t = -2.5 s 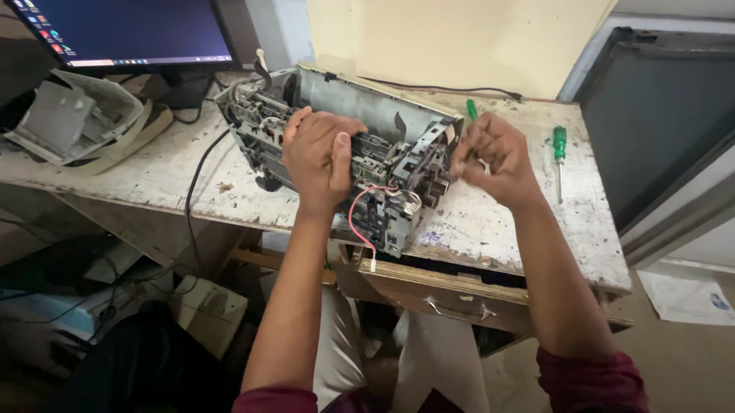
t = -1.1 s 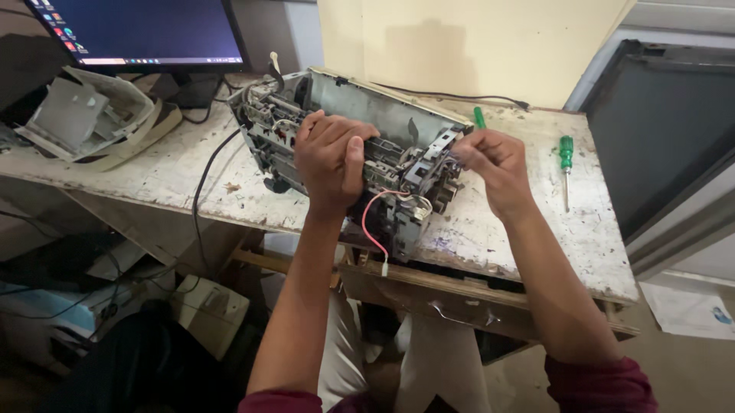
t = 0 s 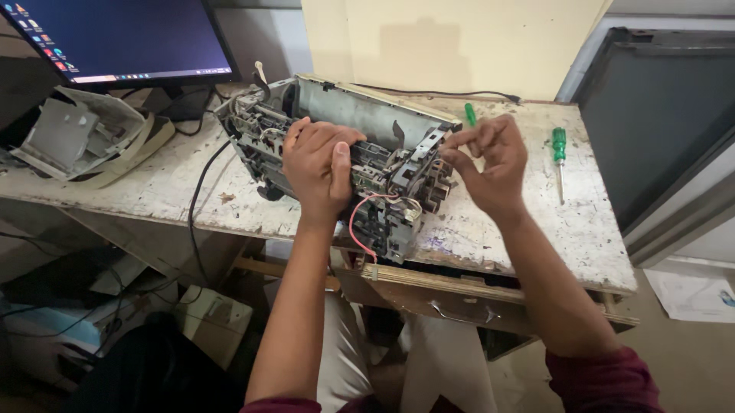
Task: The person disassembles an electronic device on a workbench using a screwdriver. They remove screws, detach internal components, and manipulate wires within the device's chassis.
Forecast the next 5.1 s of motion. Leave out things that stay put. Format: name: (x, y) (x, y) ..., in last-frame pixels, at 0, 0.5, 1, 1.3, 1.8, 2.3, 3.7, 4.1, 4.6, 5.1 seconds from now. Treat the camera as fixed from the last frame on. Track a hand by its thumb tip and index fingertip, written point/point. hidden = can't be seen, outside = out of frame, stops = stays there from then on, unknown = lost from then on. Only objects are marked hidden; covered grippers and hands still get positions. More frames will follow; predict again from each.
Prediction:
right hand: (450, 146)/(478, 145) (448, 149)/(463, 138) (446, 155)/(445, 148) (443, 148)/(443, 146) (444, 149)/(446, 154) (449, 149)/(450, 155) (442, 159)/(451, 171) (447, 153)/(440, 155) (441, 153)/(441, 156) (452, 154)/(450, 163)

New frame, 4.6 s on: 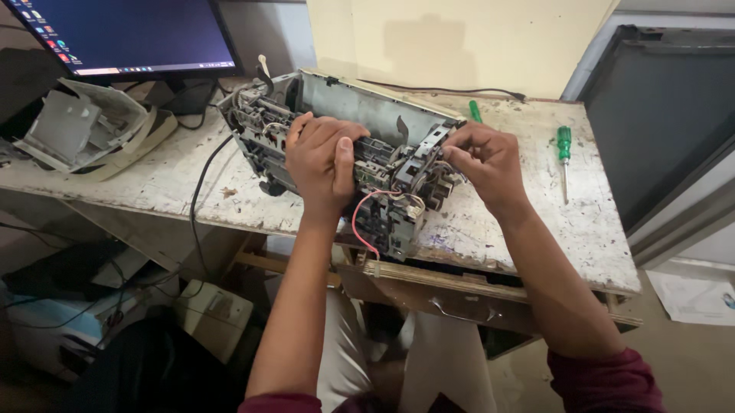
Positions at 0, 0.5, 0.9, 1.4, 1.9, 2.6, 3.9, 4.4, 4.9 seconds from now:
bundle of coloured wires: (440, 168) (442, 168) (440, 169) (441, 169) (442, 170) (442, 178) (453, 173) (451, 186) (441, 162)
left hand: (345, 136)/(361, 137) (347, 136)/(363, 139) (345, 136)/(361, 139) (345, 136)/(361, 140) (345, 138)/(361, 139) (359, 129)/(370, 127) (371, 123)/(379, 121) stops
right hand: (446, 150)/(446, 153) (458, 152)/(455, 160) (454, 159)/(467, 171) (451, 150)/(448, 146) (459, 169)/(463, 168) (448, 165)/(449, 163) (452, 181)/(461, 164) (442, 183)/(456, 184) (449, 139)/(457, 135)

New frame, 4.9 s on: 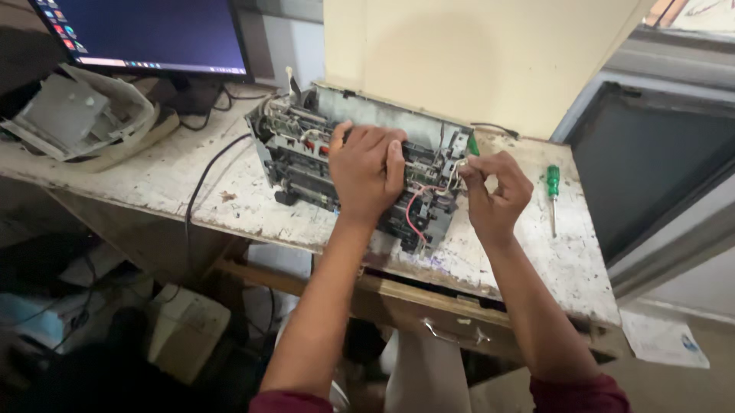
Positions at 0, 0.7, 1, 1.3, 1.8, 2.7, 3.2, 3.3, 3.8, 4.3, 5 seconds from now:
bundle of coloured wires: (454, 184) (473, 196) (469, 196) (464, 194) (447, 218) (400, 247) (396, 243) (397, 246) (397, 244) (468, 220) (426, 214)
left hand: (395, 140)/(401, 138) (438, 236)/(437, 225) (460, 234)/(466, 188) (457, 225)/(466, 190) (459, 238)/(458, 218) (413, 245)/(424, 222) (433, 215)/(411, 223) (429, 210)/(412, 223) (423, 216)/(424, 217) (392, 228)/(394, 241) (429, 204)/(418, 205)
right hand: (463, 163)/(472, 159) (502, 164)/(490, 175) (496, 162)/(484, 177) (492, 155)/(481, 177) (484, 156)/(480, 179) (476, 163)/(478, 179) stops

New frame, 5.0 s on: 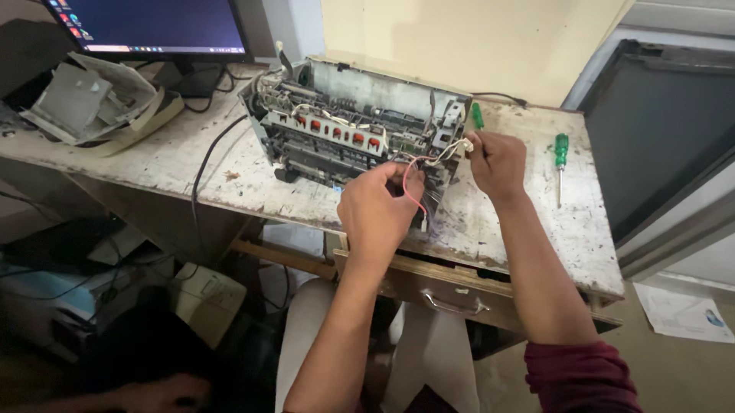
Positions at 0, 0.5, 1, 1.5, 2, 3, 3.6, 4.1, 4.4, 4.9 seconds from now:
bundle of coloured wires: (423, 186) (426, 198) (420, 198) (399, 219) (411, 198) (400, 225) (408, 199) (412, 207) stops
left hand: (420, 173)/(409, 175) (400, 170)/(405, 171) (409, 176)/(415, 178) (394, 179)/(401, 181) (420, 169)/(415, 177) (392, 175)/(396, 190) (421, 186)/(417, 191) (402, 162)/(414, 178) (405, 165)/(396, 173) (401, 168)/(410, 174)

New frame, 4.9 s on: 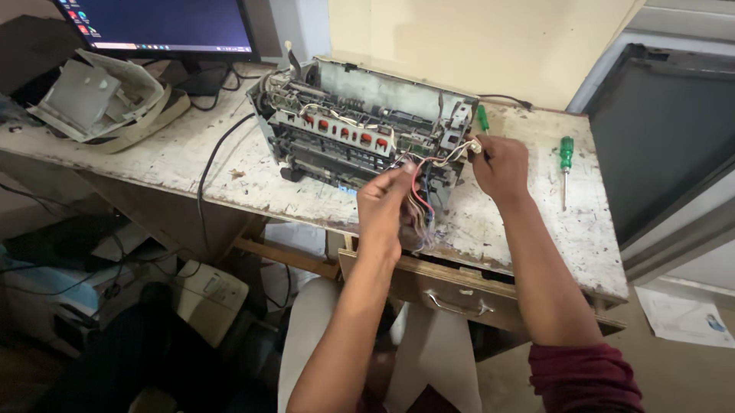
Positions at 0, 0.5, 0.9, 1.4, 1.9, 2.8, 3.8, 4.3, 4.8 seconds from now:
left hand: (408, 169)/(416, 176) (399, 171)/(395, 165) (407, 170)/(407, 174) (400, 175)/(391, 174) (411, 175)/(404, 176) (409, 171)/(404, 172) (421, 178)/(412, 185) (396, 176)/(404, 192) (410, 191)/(403, 194)

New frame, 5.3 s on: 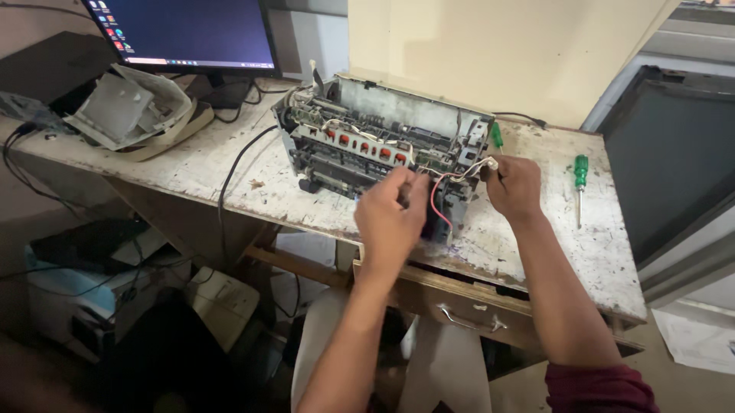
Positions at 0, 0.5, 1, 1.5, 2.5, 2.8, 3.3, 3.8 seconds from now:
open printer chassis: (384, 149) (383, 146) (381, 145) (373, 145) (367, 144) stops
green-handled screwdriver: (580, 182) (580, 182) (580, 182) (583, 175) (585, 116) (558, 37) (531, 64) (486, 82)
bundle of coloured wires: (427, 206) (394, 180) (441, 193) stops
left hand: (427, 176)/(417, 186) (368, 175)/(364, 173) (438, 175)/(435, 128) (422, 189)/(436, 140) (440, 188)/(432, 138) (436, 188)/(432, 138) (428, 192)/(432, 141) (427, 193)/(432, 141)
right hand: (490, 163)/(483, 172) (481, 164)/(484, 174) (501, 145)/(507, 164) (577, 186)/(600, 171) (592, 124)/(610, 93) (569, 32)/outside (530, 67)/outside (493, 87)/(553, 12)

